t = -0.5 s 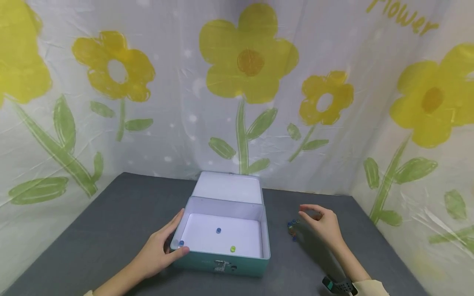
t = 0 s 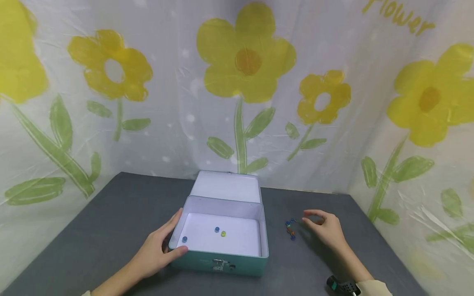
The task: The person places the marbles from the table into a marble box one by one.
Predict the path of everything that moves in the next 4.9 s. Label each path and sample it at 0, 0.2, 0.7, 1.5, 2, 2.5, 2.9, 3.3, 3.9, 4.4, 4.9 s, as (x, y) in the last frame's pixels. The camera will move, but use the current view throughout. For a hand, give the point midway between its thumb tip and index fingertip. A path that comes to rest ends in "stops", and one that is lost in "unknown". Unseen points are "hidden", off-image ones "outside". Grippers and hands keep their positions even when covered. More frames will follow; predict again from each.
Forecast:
gray glass marble: (296, 220) (296, 220) (296, 220) (294, 219) (296, 219) (296, 213) (289, 207) (281, 203) (265, 196) (255, 191) (243, 190)
right hand: (298, 216) (297, 220) (293, 222) (290, 218) (292, 219) (292, 213) (286, 207) (277, 203) (263, 196) (253, 191) (240, 190)

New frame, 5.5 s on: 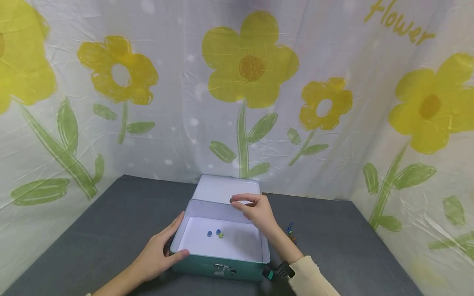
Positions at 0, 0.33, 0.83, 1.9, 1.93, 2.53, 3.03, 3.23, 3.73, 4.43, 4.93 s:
gray glass marble: (231, 201) (224, 205) (226, 206) (224, 233) stops
right hand: (228, 201) (221, 206) (224, 206) (236, 205) (237, 205) (259, 208) (278, 216) (286, 220) (293, 228) (289, 234) (288, 241)

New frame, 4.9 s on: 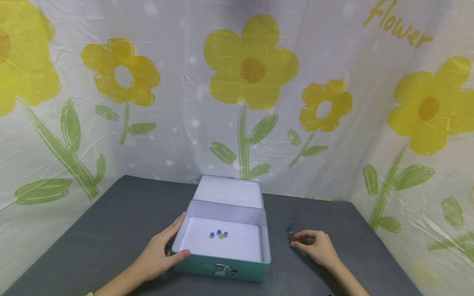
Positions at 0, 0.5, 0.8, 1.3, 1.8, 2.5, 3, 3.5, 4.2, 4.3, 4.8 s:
blue glass marble: (293, 244) (294, 242) (293, 238) (292, 228) (288, 214) (274, 203) (258, 201) (243, 201) (229, 206) (226, 209) (193, 245)
right hand: (288, 241) (289, 243) (290, 239) (289, 231) (284, 214) (270, 204) (255, 201) (240, 201) (225, 208) (223, 210) (225, 205)

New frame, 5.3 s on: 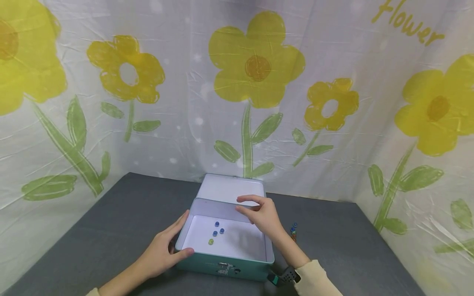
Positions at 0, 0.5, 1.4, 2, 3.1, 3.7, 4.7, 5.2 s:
red glass marble: (294, 241) (294, 241) (294, 241) (294, 241) (292, 239) (289, 238) (289, 223) (282, 213)
right hand: (233, 203) (252, 206) (288, 222) (292, 235) (288, 239) (283, 239) (285, 222) (277, 214)

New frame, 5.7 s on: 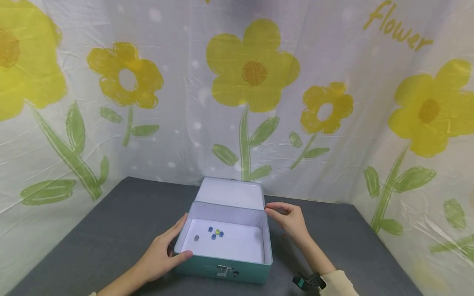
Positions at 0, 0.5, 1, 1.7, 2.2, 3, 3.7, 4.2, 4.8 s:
red glass marble: (266, 206) (254, 204) (242, 203) (229, 209) (216, 242) stops
right hand: (261, 208) (250, 205) (238, 204) (225, 209) (229, 205) (237, 208) (264, 216) (282, 220) (297, 224)

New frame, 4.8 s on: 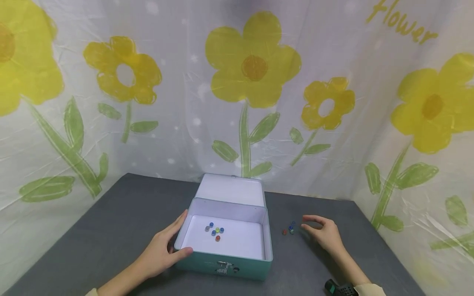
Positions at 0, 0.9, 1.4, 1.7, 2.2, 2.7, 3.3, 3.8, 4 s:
blue glass marble: (293, 224) (293, 224) (292, 223) (293, 222) (292, 221) (290, 218) (279, 212) (265, 204) (259, 202)
right hand: (297, 221) (291, 225) (289, 223) (289, 221) (288, 222) (285, 218) (275, 212) (262, 205) (255, 203)

